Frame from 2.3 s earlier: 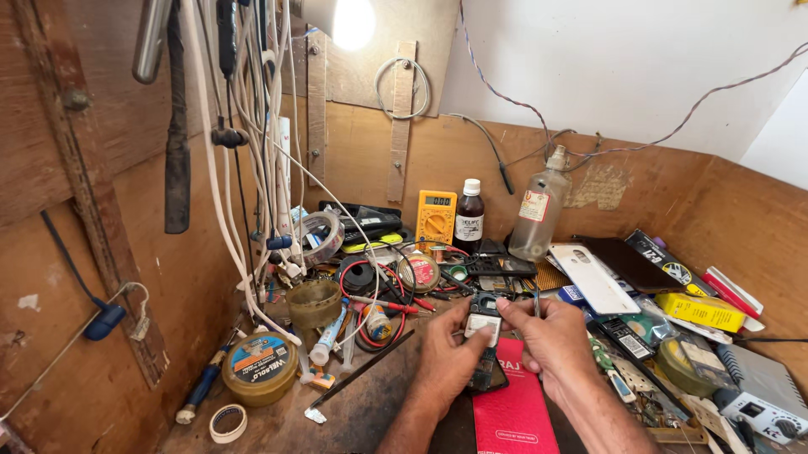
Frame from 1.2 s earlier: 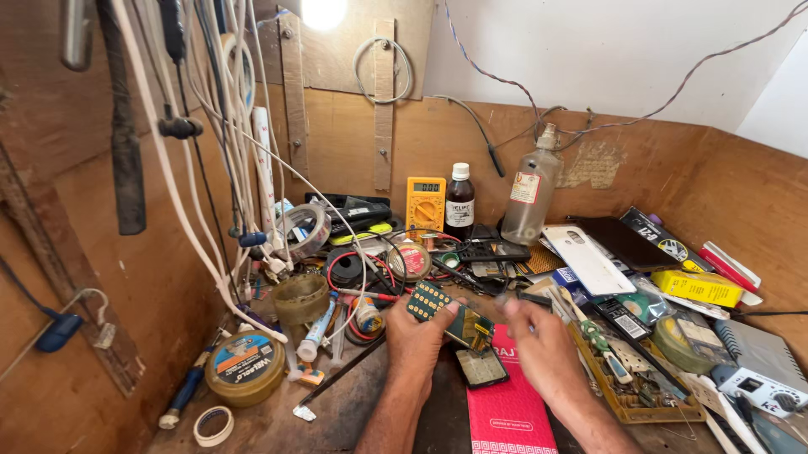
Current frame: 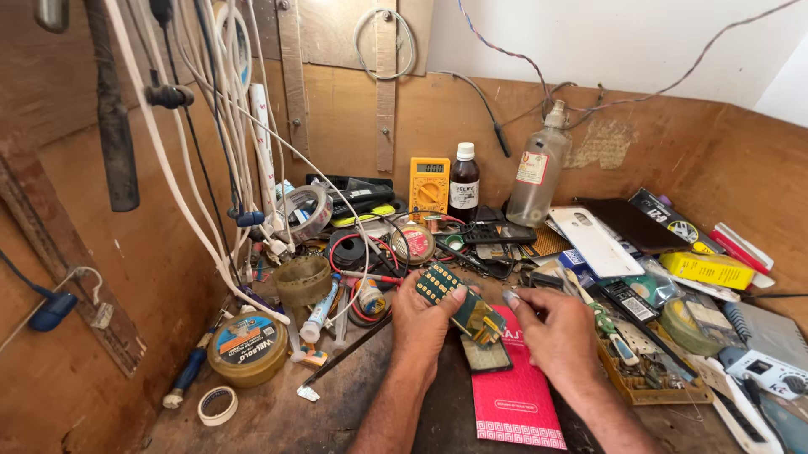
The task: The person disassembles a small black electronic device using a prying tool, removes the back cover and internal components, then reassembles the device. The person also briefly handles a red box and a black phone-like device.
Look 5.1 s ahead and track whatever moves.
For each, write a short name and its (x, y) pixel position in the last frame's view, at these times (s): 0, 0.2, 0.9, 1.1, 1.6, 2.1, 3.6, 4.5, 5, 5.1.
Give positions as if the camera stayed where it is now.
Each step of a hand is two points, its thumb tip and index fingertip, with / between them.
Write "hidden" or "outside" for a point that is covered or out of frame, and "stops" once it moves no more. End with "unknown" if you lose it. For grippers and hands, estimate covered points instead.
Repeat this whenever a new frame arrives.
green phone circuit board: (462, 304) (463, 289) (468, 298) (467, 300) (464, 301) (461, 301) (463, 298) (470, 290) (478, 287) (479, 288)
metal prying tool with blue-white label: (533, 304) (543, 299) (535, 322) (526, 320) (546, 309) (547, 307) (529, 331) (534, 331) stops
left hand: (459, 285)/(445, 268) (460, 276)/(445, 265) (447, 275)/(441, 252) (451, 280)/(445, 256) (451, 282)/(446, 261) (450, 282)/(443, 263) (400, 265)/(444, 256) (418, 261)/(442, 254) (431, 266)/(449, 249) (432, 267)/(450, 251)
right hand: (510, 298)/(514, 293) (518, 290)/(513, 306) (483, 336)/(504, 289) (482, 337)/(492, 289) (506, 304)/(508, 281) (509, 300)/(504, 292) (483, 338)/(498, 300) (497, 323)/(507, 296) stops

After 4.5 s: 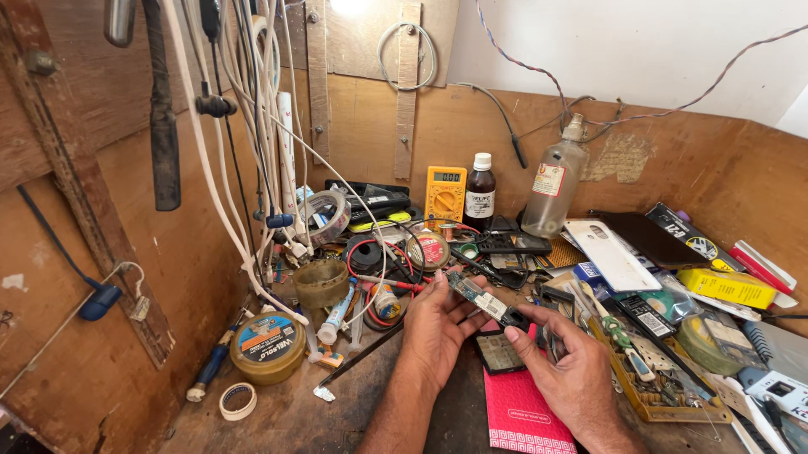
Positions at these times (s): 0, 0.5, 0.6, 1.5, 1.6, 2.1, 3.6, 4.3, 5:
green phone circuit board: (489, 303) (496, 301) (497, 301) (501, 302) (502, 300) (504, 304) (509, 307) (512, 300) (523, 314)
metal prying tool with blue-white label: (552, 346) (551, 340) (552, 339) (559, 342) (558, 340) (561, 342) (575, 348) (592, 346) (593, 333)
left hand: (438, 272)/(460, 267) (450, 278)/(468, 262) (451, 279)/(469, 264) (449, 277)/(469, 259) (450, 275)/(468, 259) (448, 280)/(468, 258) (450, 288)/(467, 271) (475, 297)/(467, 269) (493, 309)/(496, 289)
right hand: (515, 337)/(525, 311) (519, 340)/(525, 306) (518, 336)/(528, 306) (523, 338)/(530, 307) (522, 336)/(530, 307) (524, 337)/(531, 308) (534, 335)/(542, 305) (539, 330)/(568, 295) (557, 323)/(544, 327)

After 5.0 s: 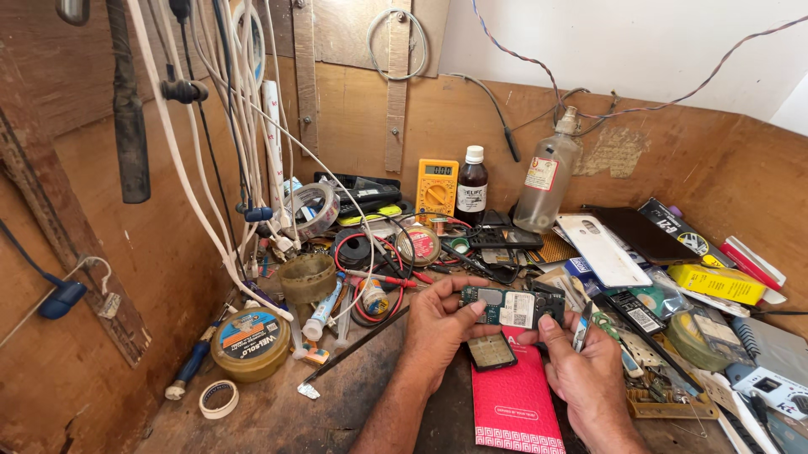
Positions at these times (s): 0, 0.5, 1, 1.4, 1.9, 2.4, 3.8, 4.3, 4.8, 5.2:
green phone circuit board: (513, 309) (518, 305) (525, 311) (528, 310) (490, 275) (475, 285) (458, 305) (468, 308) stops
metal prying tool with blue-white label: (582, 328) (594, 329) (601, 326) (606, 329) (591, 329) (581, 330) (567, 329) (514, 285) (502, 306) (510, 301)
left hand: (482, 304)/(485, 283) (490, 298)/(488, 284) (490, 303)/(496, 291) (480, 294)/(494, 288) (477, 299)/(474, 271) (483, 309)/(460, 264) (438, 267)/(475, 283) (452, 275)/(482, 280) (450, 276)/(474, 282) (457, 278)/(481, 282)
right hand: (546, 318)/(533, 321) (551, 313)/(548, 315) (562, 309)/(567, 319) (568, 308)/(568, 318) (557, 307)/(542, 319) (544, 316)/(535, 326) (522, 317)/(519, 321) (472, 295)/(482, 281) (492, 310)/(487, 290) (478, 296)/(487, 284)

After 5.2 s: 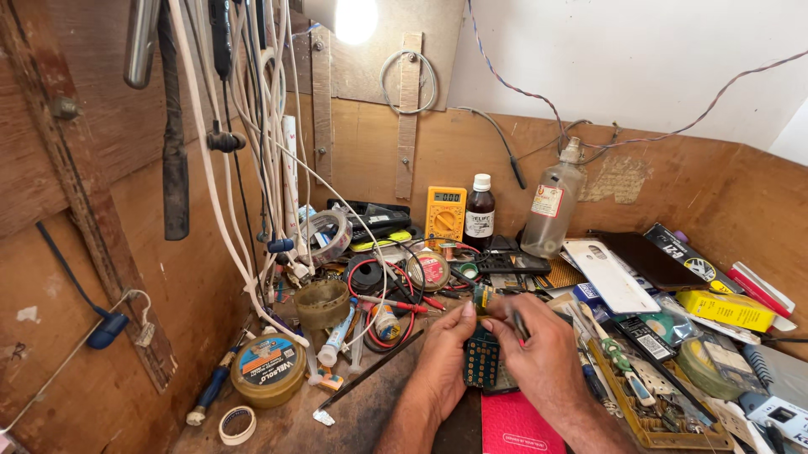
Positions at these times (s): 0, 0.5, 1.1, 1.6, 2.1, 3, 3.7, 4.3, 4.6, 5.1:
green phone circuit board: (482, 335) (484, 336) (486, 337) (487, 339) (490, 339) (486, 338) (487, 339) (491, 333) (483, 341) (466, 329)
metal prying tool with blue-white label: (520, 327) (525, 324) (540, 322) (544, 319) (552, 317) (512, 342) (558, 321) (548, 321) (541, 324) (578, 328)
left hand: (469, 303)/(491, 307) (470, 304)/(491, 306) (469, 306)/(496, 310) (473, 305)/(499, 314) (477, 304)/(503, 314) (472, 305)/(493, 311) (485, 314)/(501, 307) (491, 324)/(496, 289) (487, 310)/(492, 298) (470, 316)/(470, 292)
right hand: (489, 322)/(498, 309) (495, 320)/(498, 316) (499, 321)/(500, 316) (505, 317)/(504, 316) (511, 317)/(511, 313) (503, 334)/(498, 324) (512, 309)/(516, 316) (501, 316)/(505, 323) (492, 326)/(500, 332) (530, 339)/(532, 338)

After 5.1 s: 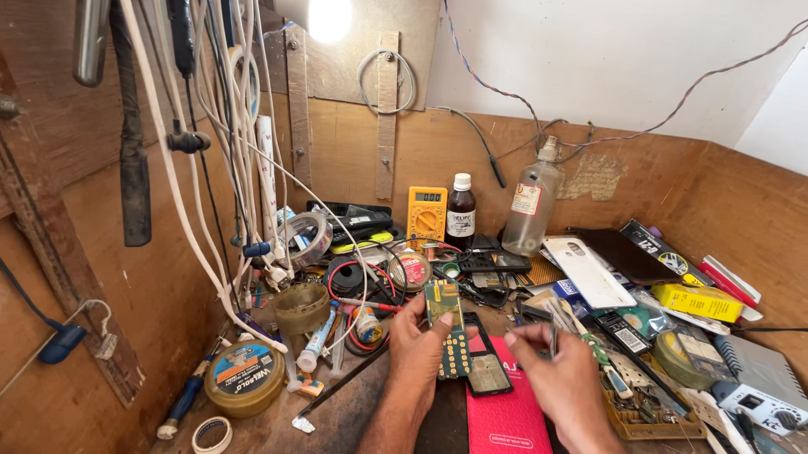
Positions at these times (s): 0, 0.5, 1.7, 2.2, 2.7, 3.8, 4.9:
green phone circuit board: (447, 329) (439, 336) (449, 336) (463, 337) (459, 335) (463, 335) (473, 336)
black phone front housing: (481, 359) (481, 359) (529, 329) (523, 326) (534, 330) stops
metal prying tool with blue-white label: (557, 324) (505, 352) (555, 335) (550, 348) (521, 405) (522, 391) (523, 393)
flat red box: (505, 412) (505, 412) (505, 412) (505, 412) (505, 412) (499, 352) (503, 355)
left hand: (451, 316)/(450, 292) (443, 323)/(442, 305) (449, 329)/(439, 296) (460, 343)/(451, 313) (459, 339)/(444, 313) (479, 346)/(454, 312) (477, 352)/(472, 333)
right hand: (510, 337)/(513, 336) (453, 384)/(512, 337) (520, 346)/(561, 326) (520, 352)/(551, 335) (523, 401)/(514, 395) (476, 411)/(511, 374) (477, 406)/(511, 368)

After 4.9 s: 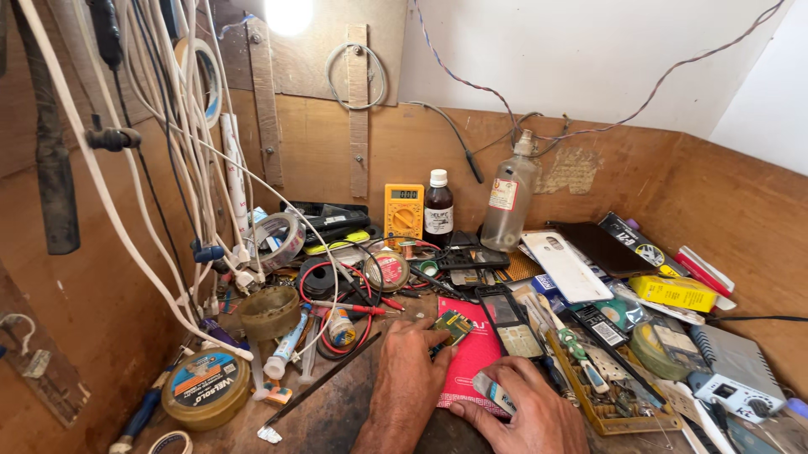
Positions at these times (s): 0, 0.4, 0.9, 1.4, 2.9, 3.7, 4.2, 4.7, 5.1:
green phone circuit board: (446, 335) (447, 337) (448, 337) (449, 334) (447, 339) (432, 311) (441, 334) stops
black phone front housing: (510, 327) (510, 327) (510, 327) (510, 327) (510, 327) (510, 327) (510, 327) (510, 322) (481, 341)
metal prying tool with blue-white label: (496, 393) (496, 395) (495, 396) (493, 394) (494, 398) (474, 392) (491, 392) (491, 392) hidden
left hand: (450, 353)/(445, 332) (448, 354)/(439, 328) (450, 353)/(446, 336) (444, 356)/(448, 332) (440, 360)/(439, 313) (424, 308)/(427, 280) (429, 325)/(439, 315) (433, 329)/(438, 305) (424, 327)/(428, 307)
right hand: (449, 408)/(485, 367) (452, 410)/(485, 366) (452, 411)/(484, 372) (451, 408)/(483, 368) (469, 399)/(486, 370) (460, 393)/(478, 363) (500, 354)/(521, 339) (497, 346)/(534, 318) (466, 357)/(504, 324)

